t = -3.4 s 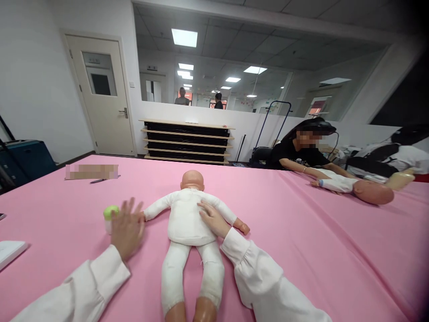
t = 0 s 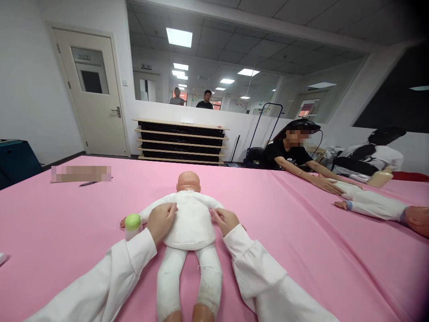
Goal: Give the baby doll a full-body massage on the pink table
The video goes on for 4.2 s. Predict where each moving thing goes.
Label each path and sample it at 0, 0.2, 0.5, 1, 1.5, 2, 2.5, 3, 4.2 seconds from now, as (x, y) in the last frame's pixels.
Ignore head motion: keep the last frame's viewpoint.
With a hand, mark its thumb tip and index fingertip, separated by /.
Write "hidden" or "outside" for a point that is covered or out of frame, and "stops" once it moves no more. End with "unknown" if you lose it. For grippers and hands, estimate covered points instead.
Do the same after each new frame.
left hand: (177, 205)/(180, 211) (188, 198)/(191, 192) (183, 206)/(182, 196) (189, 199)/(177, 188) (179, 193)/(178, 197) (186, 198)/(179, 199) (185, 207)/(176, 199) (171, 208)/(173, 202) (184, 232)/(170, 216)
right hand: (210, 212)/(206, 212) (197, 203)/(193, 195) (192, 209)/(193, 197) (197, 196)/(204, 193) (200, 194)/(200, 200) (194, 197)/(198, 200) (193, 210)/(204, 202) (205, 212)/(202, 205) (195, 232)/(206, 217)

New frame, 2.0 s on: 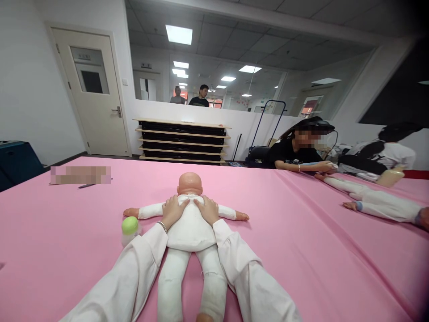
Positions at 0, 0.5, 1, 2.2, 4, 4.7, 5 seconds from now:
left hand: (187, 200)/(180, 201) (187, 210)/(177, 201) (172, 210)/(174, 204) (186, 237)/(170, 219) (174, 206)/(175, 199) (170, 204)/(167, 197) (155, 201)/(150, 192)
right hand: (195, 199)/(200, 201) (195, 213)/(206, 204) (207, 215)/(204, 207) (197, 237)/(208, 220) (206, 213)/(205, 206) (213, 209)/(217, 200) (230, 208)/(234, 200)

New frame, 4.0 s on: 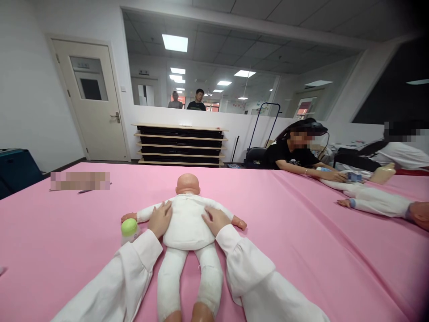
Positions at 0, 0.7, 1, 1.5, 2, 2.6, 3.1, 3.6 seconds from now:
left hand: (172, 207)/(173, 201) (168, 206)/(165, 199) (154, 203)/(149, 195) (178, 205)/(178, 196) (172, 218)/(171, 201) (174, 290)/(187, 279) (176, 277)/(188, 261) outside
right hand: (203, 213)/(203, 206) (210, 210)/(214, 201) (226, 208)/(230, 200) (197, 203)/(196, 194) (214, 218)/(214, 201) (210, 299)/(196, 295) (208, 266)/(196, 249) outside

